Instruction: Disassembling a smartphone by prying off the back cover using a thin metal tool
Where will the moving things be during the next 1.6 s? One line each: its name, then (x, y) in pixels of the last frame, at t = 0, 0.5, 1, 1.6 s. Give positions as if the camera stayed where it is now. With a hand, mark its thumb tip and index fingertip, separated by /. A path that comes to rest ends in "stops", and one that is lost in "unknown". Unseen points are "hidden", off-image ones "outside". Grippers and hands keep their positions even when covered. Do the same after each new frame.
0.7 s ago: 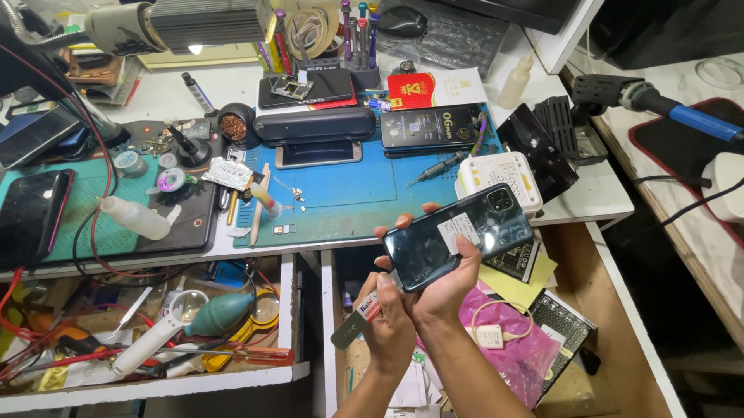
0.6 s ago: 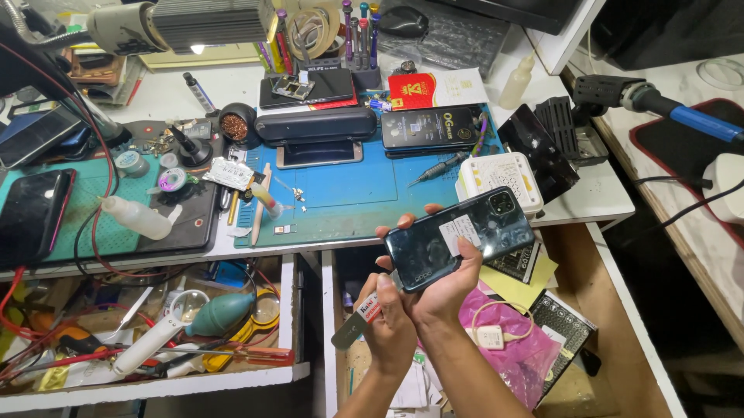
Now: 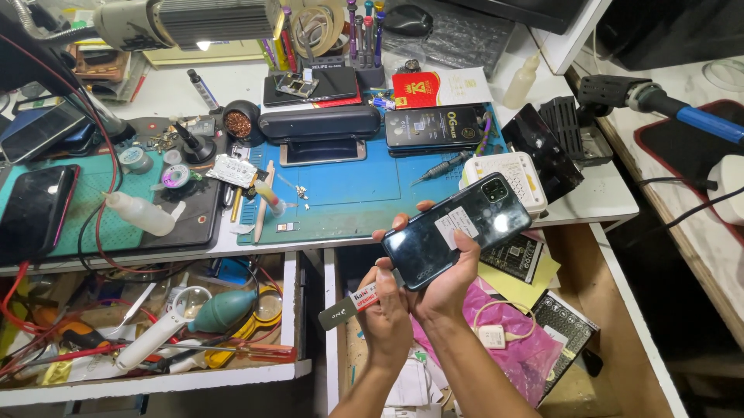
left hand: (384, 270)/(400, 286) (378, 274)/(394, 294) (373, 272)/(391, 272) (392, 268)/(396, 296)

